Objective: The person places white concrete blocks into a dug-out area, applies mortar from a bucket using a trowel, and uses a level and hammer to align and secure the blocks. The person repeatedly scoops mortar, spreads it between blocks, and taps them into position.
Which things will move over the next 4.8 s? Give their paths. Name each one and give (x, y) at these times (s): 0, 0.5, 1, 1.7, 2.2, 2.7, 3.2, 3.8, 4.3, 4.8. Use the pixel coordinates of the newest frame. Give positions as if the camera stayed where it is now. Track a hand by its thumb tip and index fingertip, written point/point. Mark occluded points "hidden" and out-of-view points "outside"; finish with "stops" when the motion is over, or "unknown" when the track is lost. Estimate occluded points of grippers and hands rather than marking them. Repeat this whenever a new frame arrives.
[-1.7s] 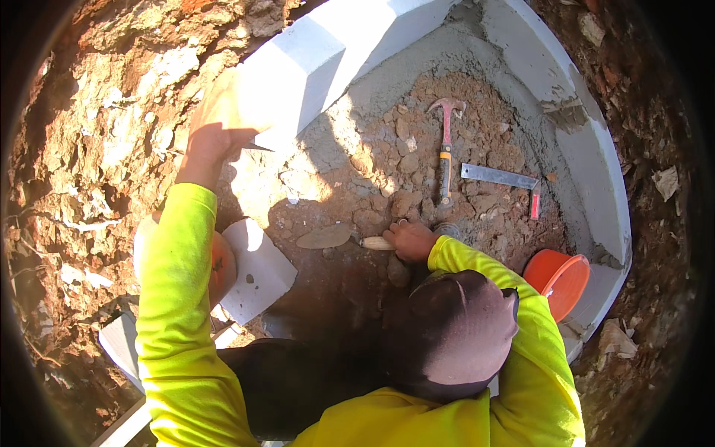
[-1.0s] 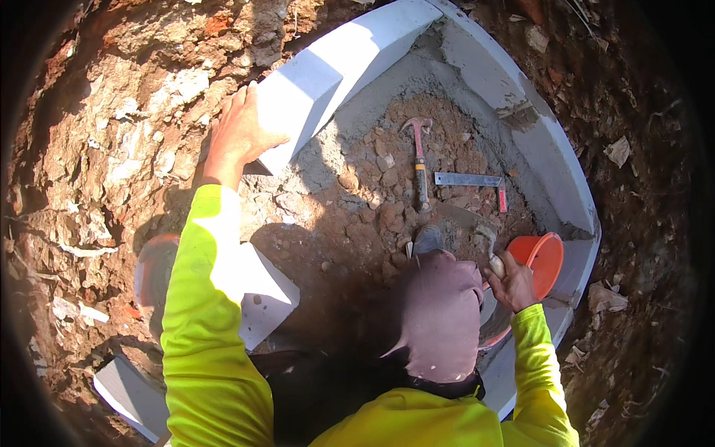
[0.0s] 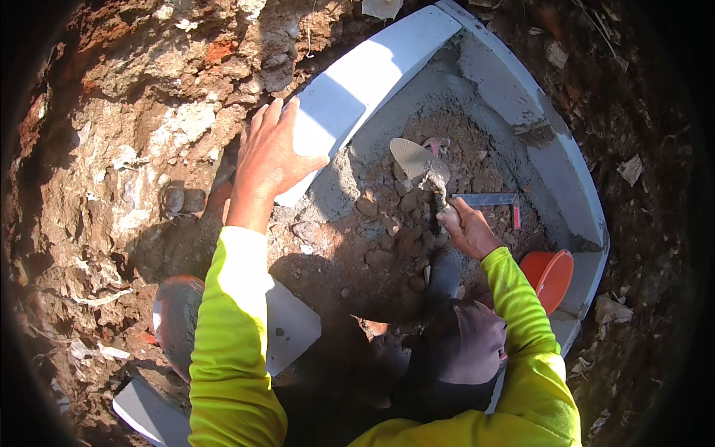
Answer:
wooden-handled trowel: (430, 179) (398, 200) (530, 351) (485, 341) (513, 343) (552, 140) (482, 20) (469, 21) (485, 22) (458, 22)
left hand: (316, 161)/(288, 99) (321, 150)/(286, 93) (308, 165)/(296, 106) (277, 163)/(274, 106) (288, 169)/(280, 104) (295, 169)/(279, 111) (301, 174)/(283, 119) (302, 173)/(284, 118) (311, 173)/(296, 118) (301, 175)/(283, 119)
right hand: (436, 219)/(447, 212) (418, 238)/(420, 229) (526, 377)/(531, 374) (480, 357)/(477, 356) (507, 362)/(503, 364) (538, 174)/(530, 170) (480, 57)/(481, 47) (470, 39)/(470, 45) (489, 37)/(486, 38) (466, 31)/(468, 44)

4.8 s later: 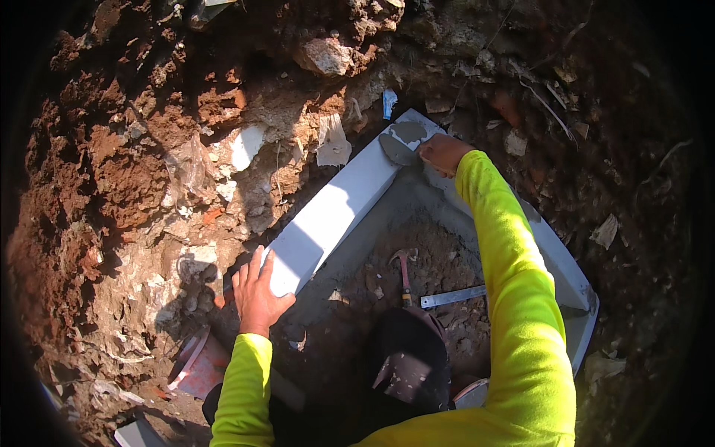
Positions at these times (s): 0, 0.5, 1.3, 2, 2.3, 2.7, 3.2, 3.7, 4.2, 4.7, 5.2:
wooden-handled trowel: (409, 153) (436, 152) (410, 171) (410, 203) (491, 328) (480, 424) (463, 432) hidden hidden hidden hidden
faded orange mortar bucket with wire handle: (200, 365) (200, 365) (200, 365) (200, 365) (200, 365) (200, 365) (200, 365) (210, 367) (208, 360) (209, 431) (203, 390)
left hand: (286, 293)/(271, 251) (290, 292)/(276, 251) (285, 292)/(271, 252) (281, 289)/(268, 247) (283, 287)/(273, 243) (275, 280)/(268, 238) (296, 310)/(288, 273) (179, 371)/(156, 353) (178, 387)/(181, 396) outside outside
right hand: (426, 149)/(431, 159) (433, 157)/(432, 160) (419, 172)/(415, 171) (420, 212)/(412, 212) (494, 360)/(494, 350) (495, 437)/(497, 433) (493, 369)/(497, 355) (333, 375)/(323, 362) (277, 374)/(267, 354) (264, 367)/(265, 354) (258, 344)/(258, 330)

